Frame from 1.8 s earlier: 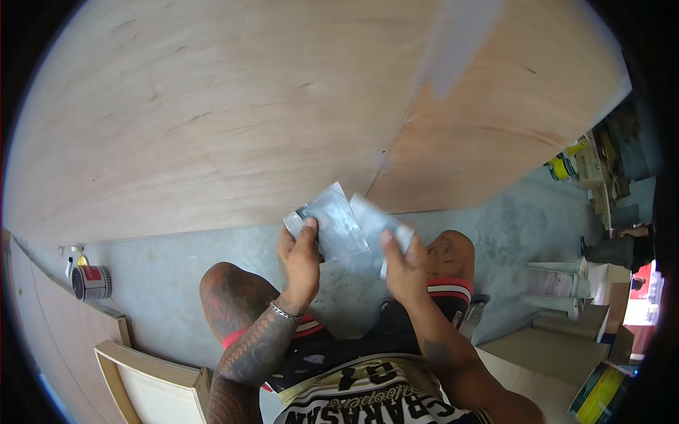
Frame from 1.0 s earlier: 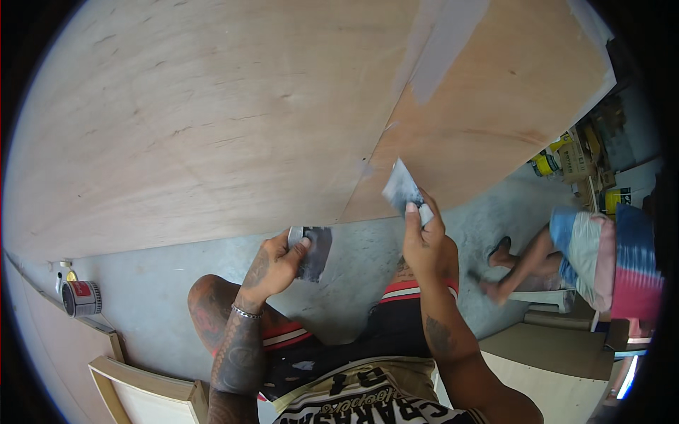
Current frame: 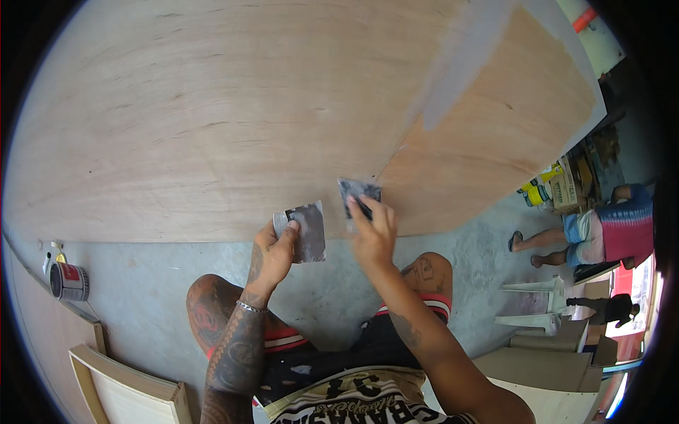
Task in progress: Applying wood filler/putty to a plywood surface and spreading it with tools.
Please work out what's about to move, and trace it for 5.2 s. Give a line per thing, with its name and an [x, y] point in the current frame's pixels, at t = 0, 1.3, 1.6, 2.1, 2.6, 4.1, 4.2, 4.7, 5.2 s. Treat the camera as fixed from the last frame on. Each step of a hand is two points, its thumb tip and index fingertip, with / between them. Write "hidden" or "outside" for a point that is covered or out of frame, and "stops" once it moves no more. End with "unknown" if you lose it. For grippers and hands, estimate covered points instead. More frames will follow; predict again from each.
wide metal putty scraper: [302, 232] hidden [292, 258] [352, 257] hidden hidden hidden hidden hidden
dark metal putty scraper: [361, 200] hidden [352, 242] [416, 284] [495, 363] hidden hidden hidden [31, 269]
left hand: [293, 222]/[297, 229] [257, 248]/[253, 227] [279, 243]/[289, 242] [328, 232]/[340, 240] unknown
right hand: [367, 223]/[357, 195] [343, 281]/[331, 266] [371, 243]/[357, 243] [427, 282]/[409, 304] [504, 364]/[485, 376] unknown

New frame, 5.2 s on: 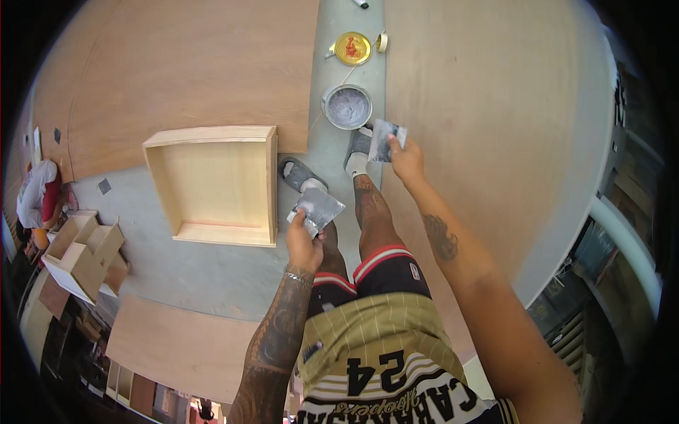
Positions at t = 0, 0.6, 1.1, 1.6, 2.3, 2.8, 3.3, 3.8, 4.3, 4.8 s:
wide metal putty scraper: [317, 210] [323, 157] [309, 166] [302, 122] [340, 117] [297, 159] [300, 144] [344, 123] [310, 107] [333, 175]
dark metal putty scraper: [386, 142] [347, 103] [351, 101] [351, 114] [371, 121] [342, 108] [346, 116] [381, 127] [371, 103] [353, 60]
left hand: [301, 210]/[307, 210] [309, 157]/[314, 156] [296, 165]/[299, 164] [291, 119]/[293, 117] [327, 104]/[338, 107] [278, 155]/[287, 149] [286, 144]/[292, 138] [332, 111]/[343, 113] [292, 98]/[304, 93] [316, 172]/[325, 167]
right hand: [391, 139]/[395, 137] [351, 109]/[346, 103] [339, 113]/[341, 114] [359, 121]/[348, 113] [377, 141]/[369, 125] [345, 114]/[340, 108] [350, 120]/[347, 116] [386, 146]/[377, 130] [384, 119]/[369, 104] [361, 68]/[354, 58]

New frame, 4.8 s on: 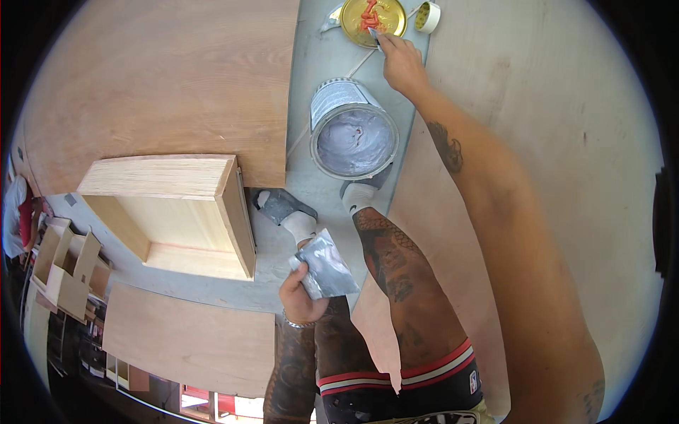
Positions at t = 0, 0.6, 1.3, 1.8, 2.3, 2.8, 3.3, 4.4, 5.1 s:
wide metal putty scraper: [325, 265] [300, 272] outside hidden hidden hidden outside outside outside
dark metal putty scraper: [377, 37] [378, 42] outside hidden hidden outside outside outside outside
left hand: [298, 263]/[314, 247] [269, 273]/[281, 250] unknown
right hand: [389, 53]/[379, 35] [394, 59]/[383, 39] outside unknown

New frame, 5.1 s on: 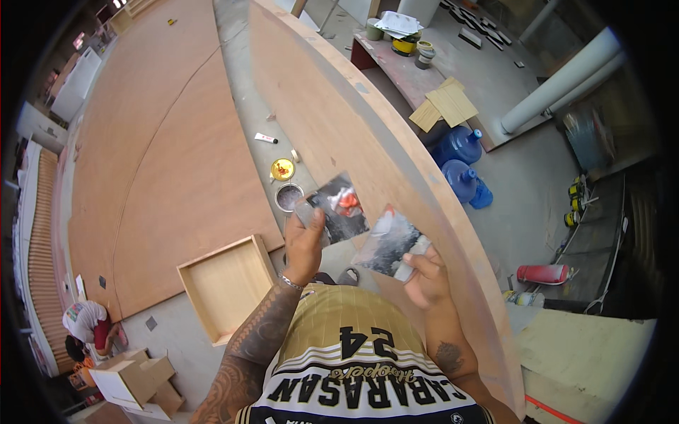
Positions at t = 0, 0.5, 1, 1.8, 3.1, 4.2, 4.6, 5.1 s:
wide metal putty scraper: [335, 210] [353, 245] [330, 196] [354, 222] [335, 214] [333, 222] [329, 201] [359, 197]
dark metal putty scraper: [392, 245] [413, 229] [398, 234] [389, 231] [410, 256] [400, 232] [388, 259] [388, 254]
left hand: [316, 211]/[323, 197] [339, 218]/[349, 234] [315, 198]/[327, 189] [339, 212]/[355, 213] [310, 210]/[324, 199] [313, 218]/[322, 208] [312, 201]/[316, 190] [338, 194]/[351, 186]
right hand: [407, 257]/[406, 224] [418, 251]/[423, 225] [406, 249]/[394, 233] [394, 268]/[385, 253] [415, 272]/[408, 246] [407, 244]/[404, 223] [408, 245]/[401, 229] [401, 236]/[391, 222]

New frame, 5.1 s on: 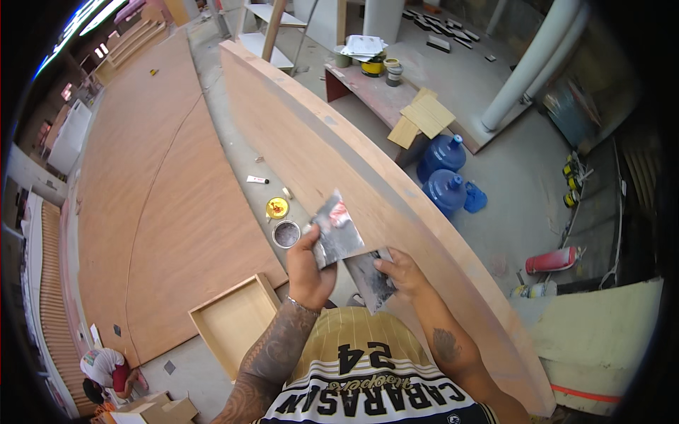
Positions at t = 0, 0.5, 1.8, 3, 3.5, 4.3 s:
wide metal putty scraper: [334, 229] [319, 229] [333, 258] [335, 246] [337, 270] [353, 290]
dark metal putty scraper: [372, 277] [371, 251] [368, 244] [373, 263] [359, 278] [422, 258]
left hand: [314, 229]/[326, 220] [302, 241]/[304, 224] [314, 246]/[325, 240] [315, 248]/[324, 237] [318, 261]/[334, 257] [341, 295]/[353, 284]
right hand: [381, 258]/[372, 246] [376, 251]/[385, 243] [387, 274]/[365, 262] [387, 270]/[382, 247] [374, 305]/[366, 296] [442, 260]/[428, 240]

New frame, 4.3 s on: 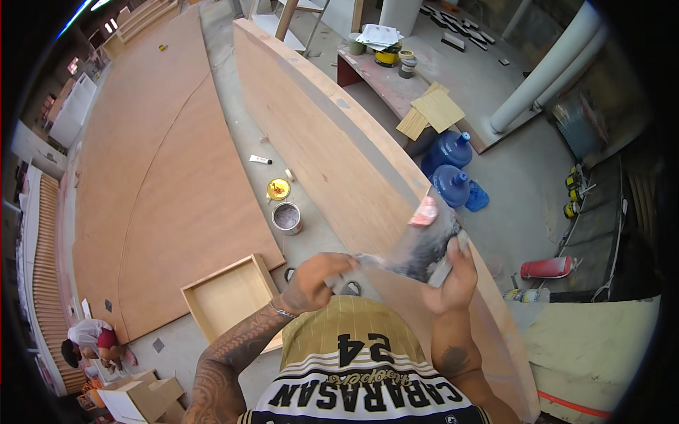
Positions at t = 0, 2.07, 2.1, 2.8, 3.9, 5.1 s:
wide metal putty scraper: [353, 270] [347, 263] [348, 261] [338, 232] [331, 217] [303, 240]
dark metal putty scraper: [426, 242] [388, 228] [393, 231] [380, 227] [370, 244] [369, 421]
left hand: [340, 275]/[354, 264] [338, 245]/[342, 253] [334, 240]/[342, 248] [324, 222]/[333, 216] [315, 222]/[324, 216] [299, 226]/[309, 226]
right hand: [447, 246]/[434, 224] [399, 247]/[400, 221] [399, 252]/[399, 227] [404, 256]/[386, 242] [380, 257]/[383, 226] [365, 418]/[375, 415]

